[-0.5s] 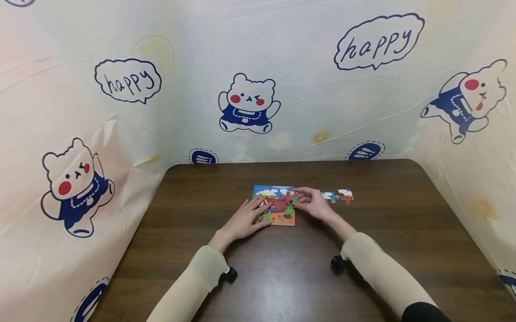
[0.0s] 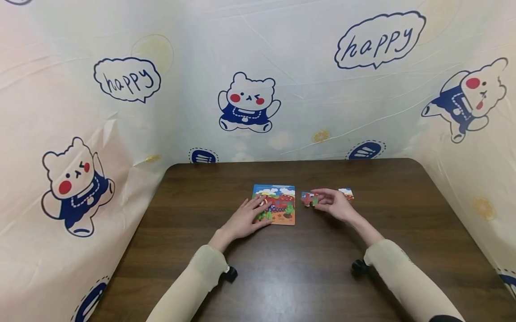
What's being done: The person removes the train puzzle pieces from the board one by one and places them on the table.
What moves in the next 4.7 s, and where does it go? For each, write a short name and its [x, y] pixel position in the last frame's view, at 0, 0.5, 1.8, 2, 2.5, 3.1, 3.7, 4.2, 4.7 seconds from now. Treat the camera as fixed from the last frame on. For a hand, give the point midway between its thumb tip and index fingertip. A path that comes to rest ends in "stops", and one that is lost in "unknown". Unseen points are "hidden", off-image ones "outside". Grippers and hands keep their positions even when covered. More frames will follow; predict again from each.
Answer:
red puzzle piece with green edge: [310, 200] [333, 205] [350, 212] stops
right hand: [307, 199] [331, 204] [347, 213] [348, 213] [347, 215] [347, 214] [343, 207] [321, 199] [296, 196]

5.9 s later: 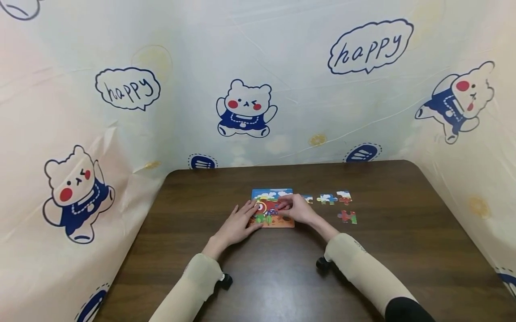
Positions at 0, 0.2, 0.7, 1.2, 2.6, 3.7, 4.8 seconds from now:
red puzzle piece with blue wheels: [273, 208] [273, 209] [272, 208] [272, 207] [279, 202] [317, 208] [329, 216]
right hand: [269, 206] [269, 207] [268, 207] [268, 205] [277, 199] [316, 207] [327, 214]

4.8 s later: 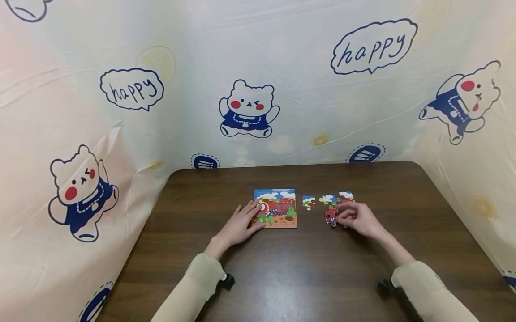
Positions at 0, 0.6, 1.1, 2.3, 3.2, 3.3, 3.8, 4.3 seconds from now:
right hand: [330, 215] [328, 216] [327, 218] [282, 207] [263, 211] [263, 210] stops

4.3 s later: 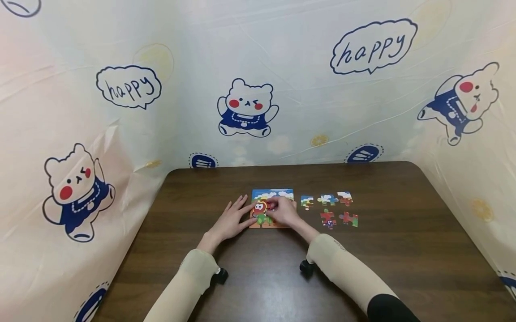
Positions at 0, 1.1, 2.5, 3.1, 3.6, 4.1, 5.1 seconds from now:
puzzle piece with train face: [260, 207] [261, 207] [279, 205] [299, 211] [306, 214] [307, 218] [306, 220]
right hand: [257, 208] [258, 208] [277, 204] [296, 210] [302, 214] [304, 217] [299, 218]

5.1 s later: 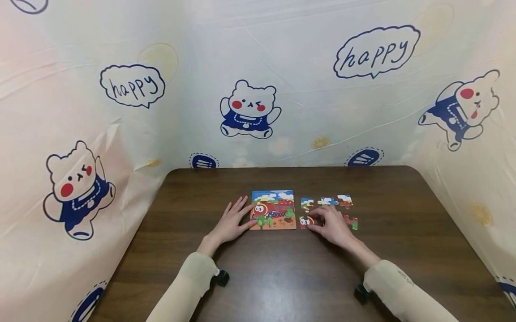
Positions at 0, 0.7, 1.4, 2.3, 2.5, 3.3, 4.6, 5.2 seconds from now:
orange corner puzzle piece with green plant: [289, 223] [289, 223] [288, 223] [287, 222] [288, 223] [287, 220] [317, 224] [334, 230]
left hand: [249, 213] [248, 212] [257, 226] stops
right hand: [300, 220] [279, 218] [280, 218] [277, 222] [275, 223] [282, 217] [314, 224] [332, 229]

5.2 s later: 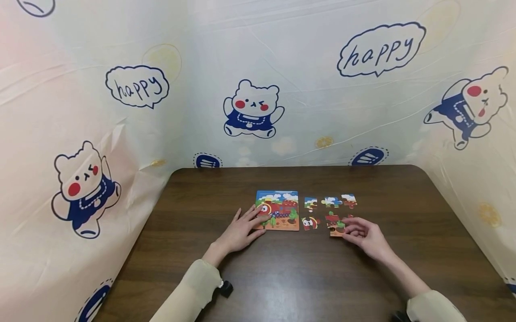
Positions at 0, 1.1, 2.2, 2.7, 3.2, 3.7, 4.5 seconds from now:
orange corner puzzle piece with green plant: [338, 230] [354, 239] stops
right hand: [335, 229] [353, 240] [323, 221] [285, 213] [271, 215] [269, 217] [268, 221]

